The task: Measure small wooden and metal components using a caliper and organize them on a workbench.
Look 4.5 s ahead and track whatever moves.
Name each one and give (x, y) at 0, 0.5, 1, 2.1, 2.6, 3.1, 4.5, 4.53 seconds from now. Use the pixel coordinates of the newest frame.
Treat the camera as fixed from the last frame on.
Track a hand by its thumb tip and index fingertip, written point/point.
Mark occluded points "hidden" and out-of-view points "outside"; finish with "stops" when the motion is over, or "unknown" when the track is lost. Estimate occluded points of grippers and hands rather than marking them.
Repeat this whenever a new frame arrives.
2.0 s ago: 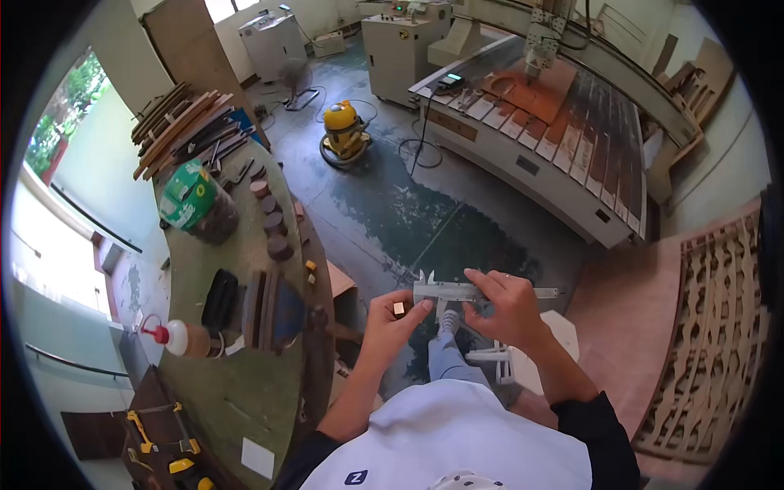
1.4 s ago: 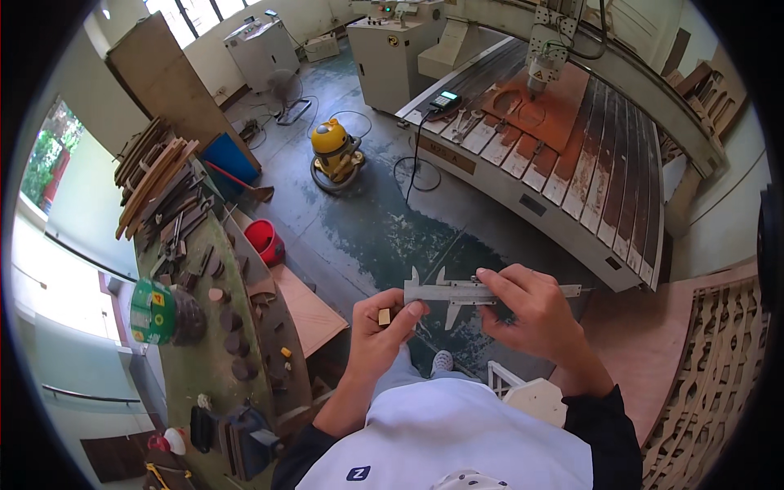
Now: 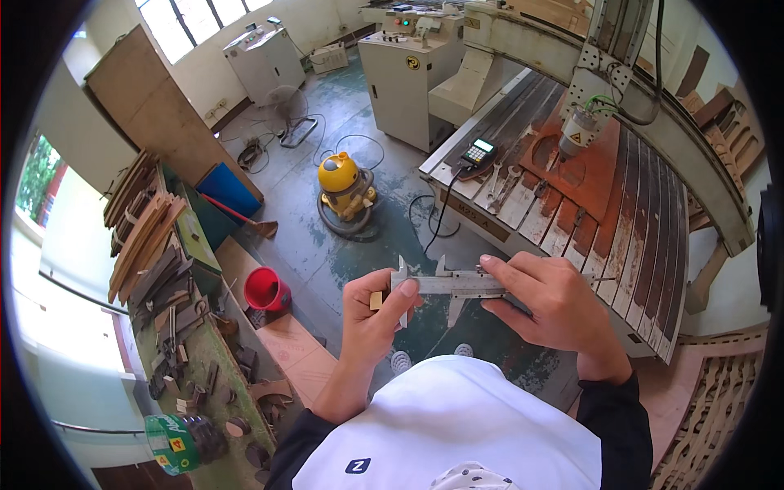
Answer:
steel vernier caliper: (463, 285) (472, 285) (468, 288) (469, 305) (463, 303) (489, 286) (278, 408) (274, 411)
small brass block: (376, 300) (387, 303) (385, 303) (417, 316) (428, 329) hidden (287, 431) (283, 434)
left hand: (410, 285)/(415, 295) (419, 285)/(424, 298) (415, 282)/(421, 304) (445, 306)/(430, 313) (453, 314)/(434, 324) (433, 281)/(441, 278) (294, 432)/(277, 425) (288, 435)/(272, 428)
right hand: (500, 303)/(492, 263) (506, 304)/(498, 263) (496, 288)/(488, 262) (495, 306)/(489, 300) (489, 305)/(485, 300) (482, 278)/(483, 273) (282, 411)/(275, 405) (277, 413)/(270, 408)

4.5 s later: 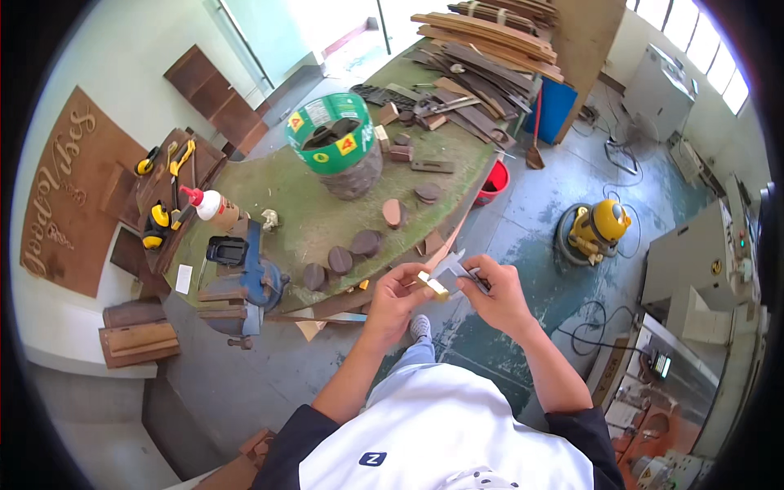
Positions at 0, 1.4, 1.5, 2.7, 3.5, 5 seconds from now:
steel vernier caliper: (467, 274) (292, 287) (292, 290) (326, 310) (325, 326) (318, 324)
small brass block: (432, 285) (271, 302) (271, 303) (294, 318) (290, 327) (289, 330)
left hand: (436, 294)/(433, 270) (274, 313)/(263, 280) (274, 314)/(264, 281) (297, 331)/(277, 295) (294, 339)/(270, 305) (294, 345)/(272, 309)
right hand: (465, 279)/(470, 270) (292, 297)/(297, 290) (291, 300)/(295, 293) (320, 318)/(330, 312) (316, 333)/(328, 325) (312, 333)/(322, 325)

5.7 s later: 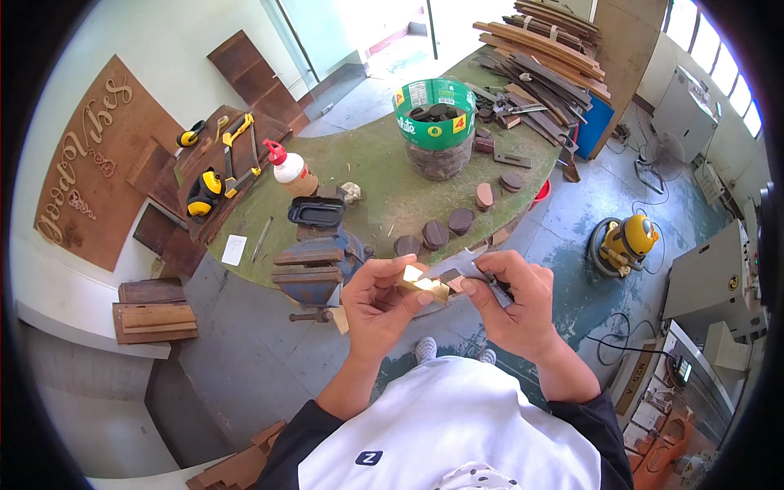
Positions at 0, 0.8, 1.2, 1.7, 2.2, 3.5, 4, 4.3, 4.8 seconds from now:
left hand: (427, 297)/(407, 260) (426, 305)/(407, 267) (425, 310)/(404, 271) (424, 308)/(403, 269) (421, 305)/(401, 269) (423, 305)/(417, 264) (424, 307)/(413, 267) (422, 306)/(405, 275) (423, 310)/(405, 280)

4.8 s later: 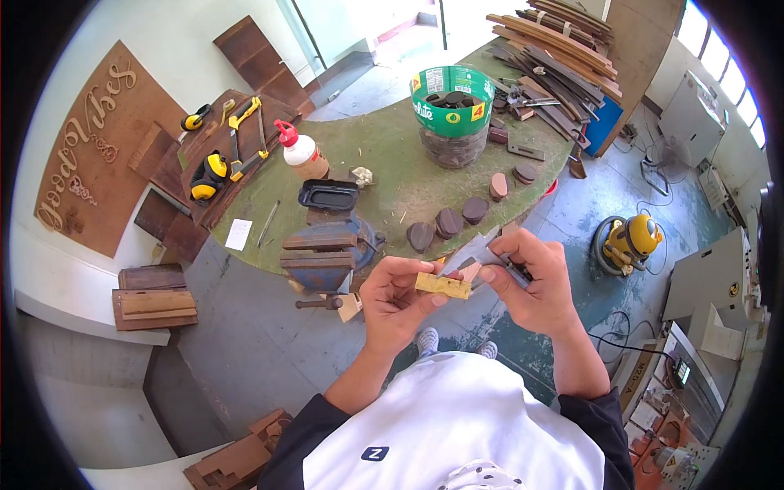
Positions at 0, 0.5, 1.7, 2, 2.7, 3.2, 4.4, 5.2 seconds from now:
steel vernier caliper: (490, 256) (486, 255) (610, 324) (638, 350) (680, 329) (686, 237) (550, 127) (650, 134)
small brass block: (442, 285) (430, 271) hidden hidden hidden hidden hidden (672, 176)
left hand: (443, 298)/(425, 266) (432, 283)/(417, 254) (581, 293)/(573, 301) (616, 310)/(610, 315) (663, 296)/(660, 302) (670, 215)/(667, 222) (559, 168)/(552, 166) (664, 148)/(672, 164)
right hand: (485, 272)/(496, 257) (488, 270)/(494, 257) (583, 326)/(586, 317) (617, 347)/(614, 343) (659, 333)/(658, 332) (673, 259)/(672, 251) (547, 158)/(546, 153) (671, 184)/(674, 180)

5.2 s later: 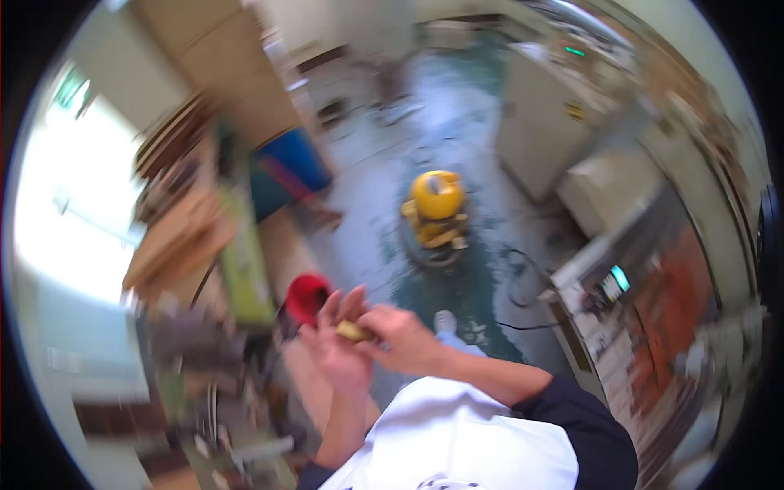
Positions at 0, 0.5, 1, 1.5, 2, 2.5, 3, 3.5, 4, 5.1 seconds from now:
small brass block: (353, 332) (461, 198) (475, 184) (480, 187) (516, 176) (429, 102) (379, 53) (416, 26) (457, 12) (517, 6)
left hand: (299, 331)/(339, 295) (457, 200)/(460, 191) (464, 183)/(466, 184) (467, 193)/(471, 194) (504, 177)/(508, 170) (418, 103)/(422, 100) (373, 55)/(376, 54) (413, 25)/(415, 25) (455, 12)/(455, 13) outside
right hand: (365, 346)/(363, 328) (463, 212)/(462, 204) (474, 192)/(477, 185) (472, 197)/(477, 191) (510, 179)/(514, 169) (424, 108)/(430, 101) (377, 53)/(382, 51) (416, 27)/(418, 27) (456, 11)/(458, 11) (517, 5)/(518, 7)

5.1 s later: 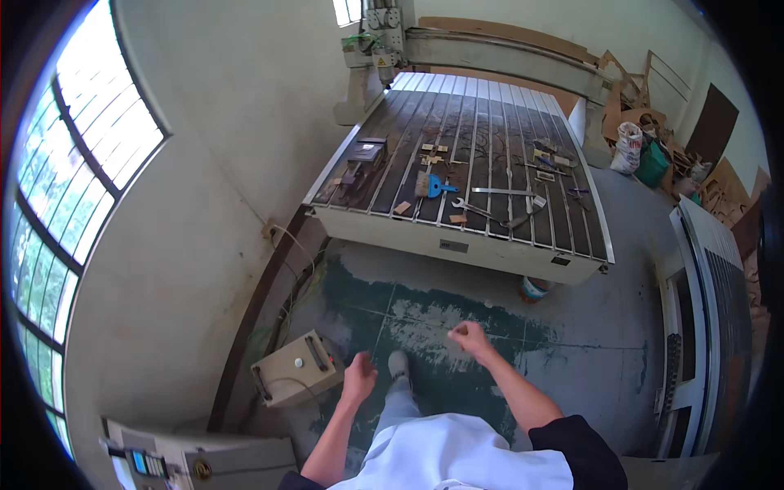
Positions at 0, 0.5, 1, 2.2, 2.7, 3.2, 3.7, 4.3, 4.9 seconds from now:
small brass block: (452, 334) (457, 236) hidden (390, 151) stops
left hand: (378, 372)/(374, 369) (396, 230)/(393, 225) (403, 220)/(401, 214) (371, 150)/(376, 148) (375, 147)/(378, 147) (376, 147)/(378, 147) stops
right hand: (451, 335)/(456, 337) (454, 235)/(464, 235) (457, 227)/(468, 227) (388, 153)/(392, 151) (391, 151)/(392, 148) (389, 150)/(390, 146) (389, 152)/(392, 152) (391, 153)/(394, 152) (473, 206)/(477, 204)

